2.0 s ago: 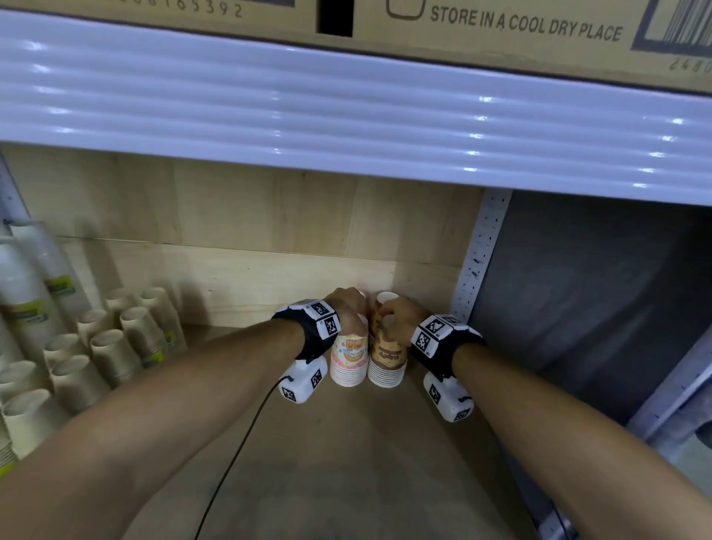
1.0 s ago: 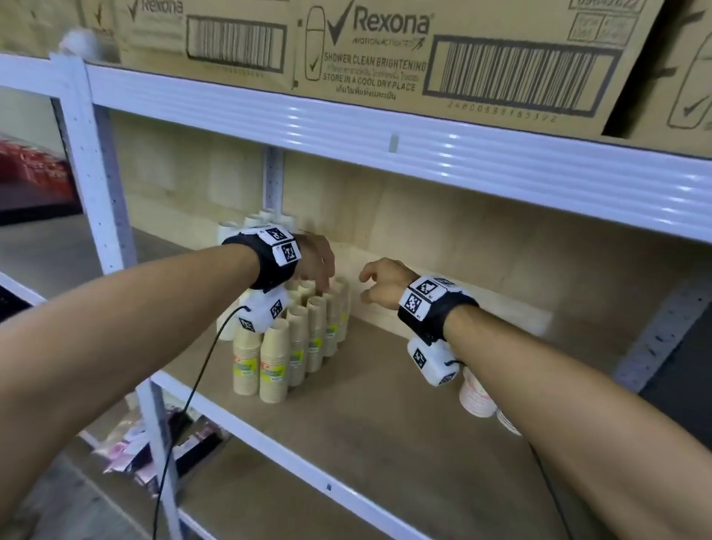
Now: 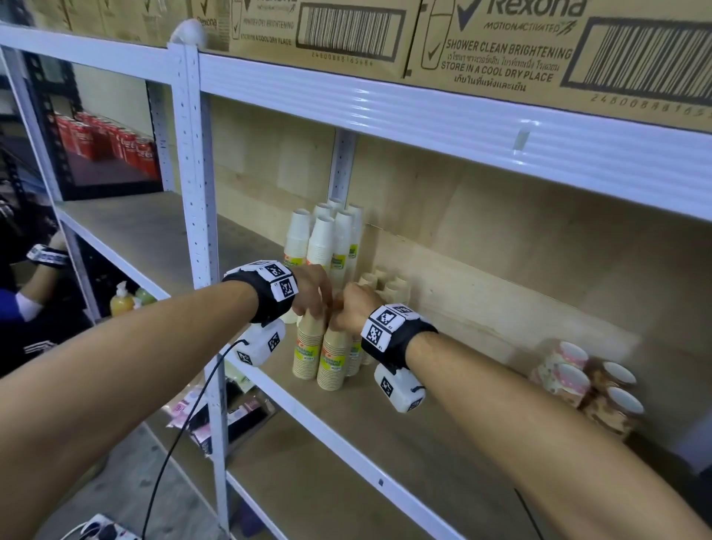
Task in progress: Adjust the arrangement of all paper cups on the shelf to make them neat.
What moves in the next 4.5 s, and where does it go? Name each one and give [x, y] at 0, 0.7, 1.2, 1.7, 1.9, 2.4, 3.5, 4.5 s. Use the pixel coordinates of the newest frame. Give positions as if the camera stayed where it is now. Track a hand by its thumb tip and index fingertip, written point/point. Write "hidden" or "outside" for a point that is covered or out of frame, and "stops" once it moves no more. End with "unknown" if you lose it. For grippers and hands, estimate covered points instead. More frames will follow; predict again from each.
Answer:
beige cup stack: [308, 345] [367, 336] [449, 321] [461, 321] [459, 321] [460, 315] [462, 300] [462, 300]
beige cup stack: [334, 355] [397, 347] [476, 337] [482, 332] [480, 329] [480, 324] [479, 307] [479, 307]
beige cup stack: [335, 346] [335, 346] [335, 346] [335, 346] [335, 346] [335, 346] [326, 325] [340, 335]
beige cup stack: [354, 356] [354, 356] [354, 356] [354, 356] [354, 356] [354, 356] [348, 336] [365, 345]
left hand: [318, 318]/[328, 305] [383, 303]/[386, 296] [466, 296]/[467, 288] [476, 300]/[474, 293] [478, 297]/[475, 293] [481, 290]/[479, 279] [336, 290]/[333, 286] [354, 306]/[358, 300]
right hand: [333, 324]/[335, 316] [399, 311]/[402, 301] [486, 314]/[489, 306] [491, 311]/[494, 304] [488, 302]/[489, 300] [499, 295]/[500, 300] [347, 298]/[356, 298] [366, 314]/[373, 305]

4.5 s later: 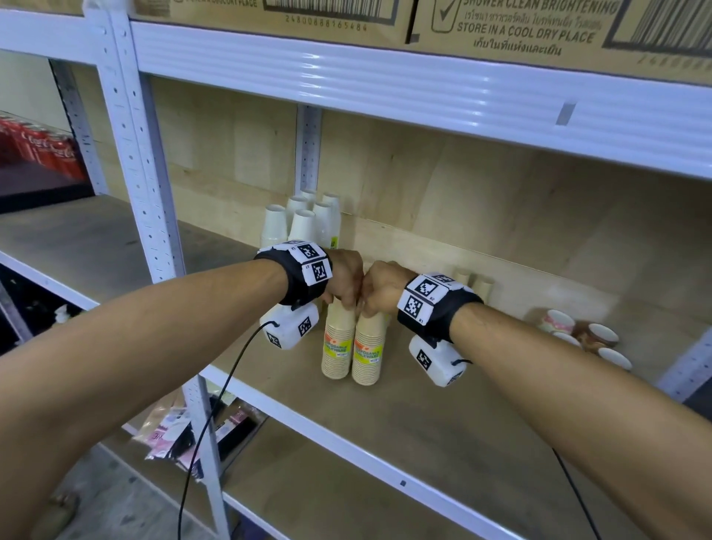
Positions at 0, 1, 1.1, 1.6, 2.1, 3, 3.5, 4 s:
beige cup stack: [338, 338] [432, 294] [434, 292] [436, 291] [436, 291] [435, 268] stops
beige cup stack: [368, 346] [480, 320] [482, 317] [486, 312] [482, 308] [478, 294] stops
left hand: [351, 307]/[352, 299] [441, 262]/[447, 259] [439, 263]/[443, 262] [442, 262]/[442, 258] [440, 260]/[439, 256] [420, 246]/[415, 233] [360, 273]/[355, 265] [349, 289]/[350, 281]
right hand: [365, 314]/[369, 302] [484, 301]/[485, 293] [484, 302]/[486, 291] [484, 297]/[484, 289] [478, 299]/[476, 291] [458, 275]/[460, 265] [374, 284]/[373, 278] [365, 297]/[364, 295]

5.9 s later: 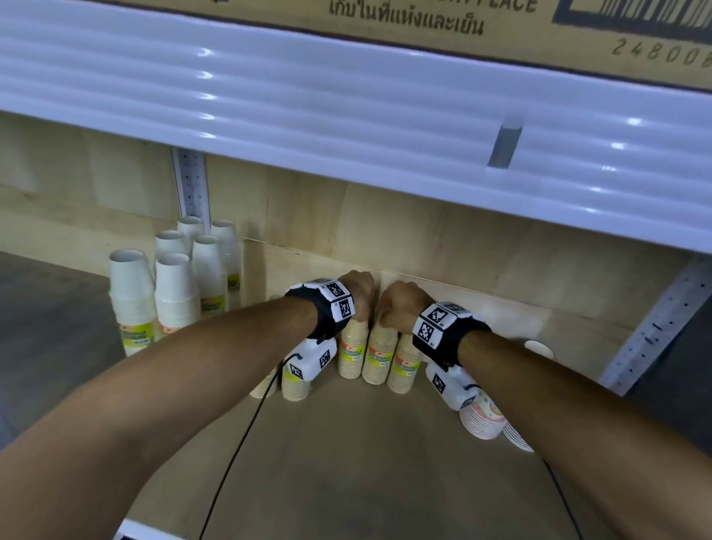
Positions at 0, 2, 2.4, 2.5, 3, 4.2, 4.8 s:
beige cup stack: [353, 347] [343, 372] [343, 372] [343, 372] hidden hidden hidden
beige cup stack: [379, 353] [385, 321] [385, 321] [385, 321] [385, 321] hidden hidden
beige cup stack: [264, 386] [258, 364] [272, 370] [283, 371] [331, 373] [343, 378] [343, 378]
beige cup stack: [295, 382] [289, 371] [302, 379] [311, 381] [363, 384] [355, 397] [355, 397]
left hand: [362, 311]/[365, 302] [268, 325]/[274, 314] [285, 333]/[286, 322] [293, 335]/[294, 321] [339, 337]/[343, 326] [325, 297]/[327, 282] [290, 315]/[290, 293]
right hand: [383, 321]/[384, 314] [289, 335]/[291, 328] [307, 335]/[308, 326] [317, 336]/[316, 329] [365, 342]/[371, 338] [344, 307]/[349, 293] [295, 311]/[300, 300]

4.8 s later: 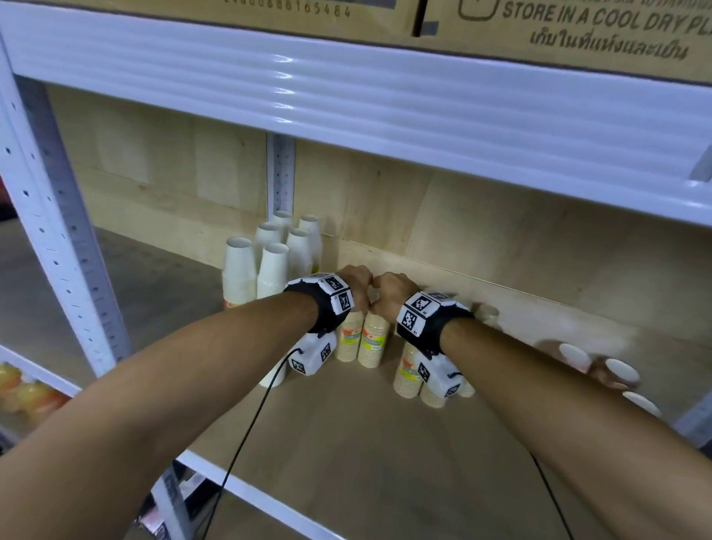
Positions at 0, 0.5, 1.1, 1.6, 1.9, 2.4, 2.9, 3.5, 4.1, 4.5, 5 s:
beige cup stack: [349, 335] [347, 336] [352, 360] [411, 394] [439, 398] stops
beige cup stack: [373, 338] [372, 339] [384, 366] [456, 404] [481, 408] [475, 389] stops
tall white cup stack: [239, 276] [239, 276] [239, 276] [239, 276] [239, 276] [239, 276] [239, 276] [239, 276] [229, 321] [227, 325] [256, 329]
tall white cup stack: [273, 278] [273, 278] [273, 278] [273, 278] [273, 278] [273, 278] [273, 278] [273, 278] [267, 322] [267, 329] [299, 328]
left hand: [367, 308]/[366, 287] [360, 303]/[363, 294] [365, 325]/[370, 314] [429, 361]/[436, 349] [456, 372]/[464, 359] [459, 368]/[464, 356] [466, 371]/[466, 356] [394, 252]/[392, 235] [252, 245]/[250, 233] [248, 261]/[253, 245] [284, 254]/[288, 244]
right hand: [371, 304]/[375, 294] [371, 309]/[374, 307] [390, 332]/[393, 319] [464, 367]/[466, 351] [496, 375]/[496, 365] [493, 359]/[494, 357] [488, 352]/[489, 349] [414, 281]/[414, 264] [266, 245]/[286, 237] [258, 259]/[266, 238] [296, 258]/[307, 247]

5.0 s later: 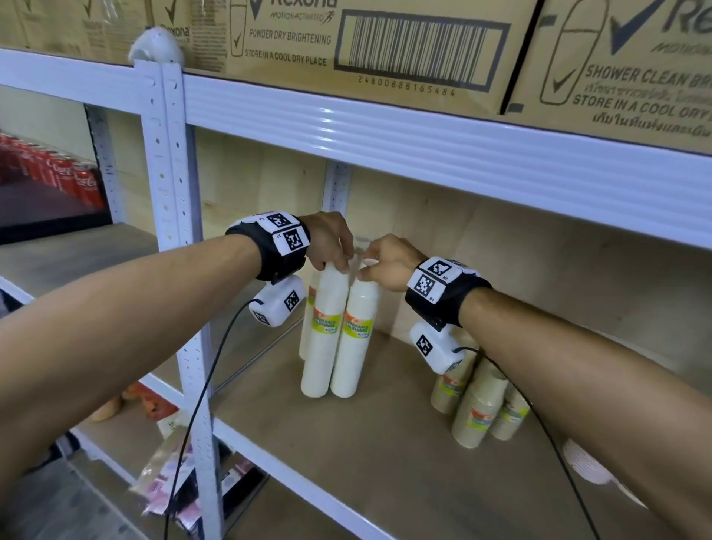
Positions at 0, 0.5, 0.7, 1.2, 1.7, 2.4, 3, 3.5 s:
tall white cup stack: [325, 331] [402, 307] [414, 296] [409, 291] [407, 289] [386, 300] stops
tall white cup stack: [355, 335] [430, 320] [437, 311] [428, 307] [428, 303] [416, 320] stops
tall white cup stack: [308, 317] [308, 317] [308, 317] [308, 317] [308, 317] [308, 317] [314, 304] [320, 304]
left hand: [349, 268]/[350, 259] [417, 260]/[419, 249] [428, 255]/[430, 245] [424, 255]/[423, 251] [428, 249]/[427, 251] [372, 214]/[364, 210] [340, 252]/[335, 240] [344, 257]/[341, 249]
right hand: [359, 273]/[366, 263] [435, 272]/[440, 253] [444, 268]/[450, 254] [441, 264]/[444, 257] [450, 255]/[452, 251] [372, 230]/[382, 226] [341, 261]/[349, 250] [352, 261]/[361, 250]

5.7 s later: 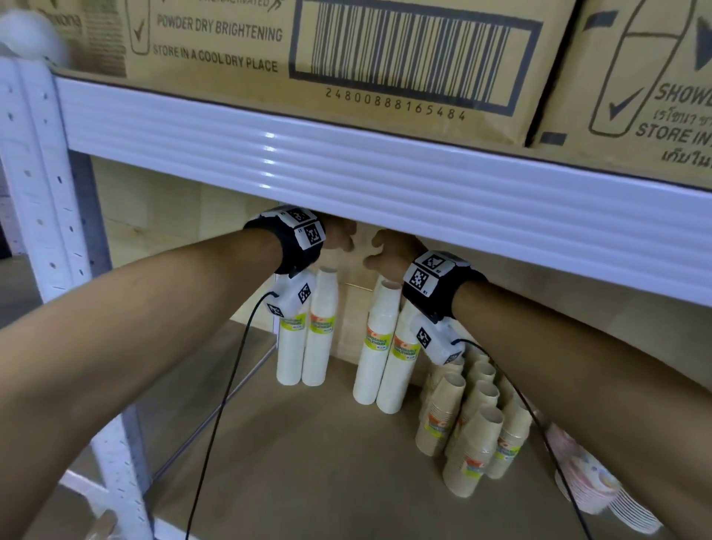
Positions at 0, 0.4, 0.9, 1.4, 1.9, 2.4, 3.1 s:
tall white cup stack: [290, 337] [290, 337] [285, 332] [292, 350] [346, 375] [368, 375] [366, 375]
tall white cup stack: [319, 328] [319, 328] [307, 333] [315, 363] [377, 398] [404, 396] [400, 393]
left hand: [344, 236]/[345, 217] [310, 260]/[314, 236] [301, 277]/[309, 263] [318, 285]/[327, 271] [370, 305]/[380, 288] [387, 311]/[398, 298] [389, 305]/[397, 290]
right hand: [374, 258]/[380, 249] [324, 263]/[332, 241] [319, 283]/[322, 276] [334, 290]/[339, 281] [383, 308]/[393, 302] [411, 315]/[415, 309] [409, 305]/[410, 294]

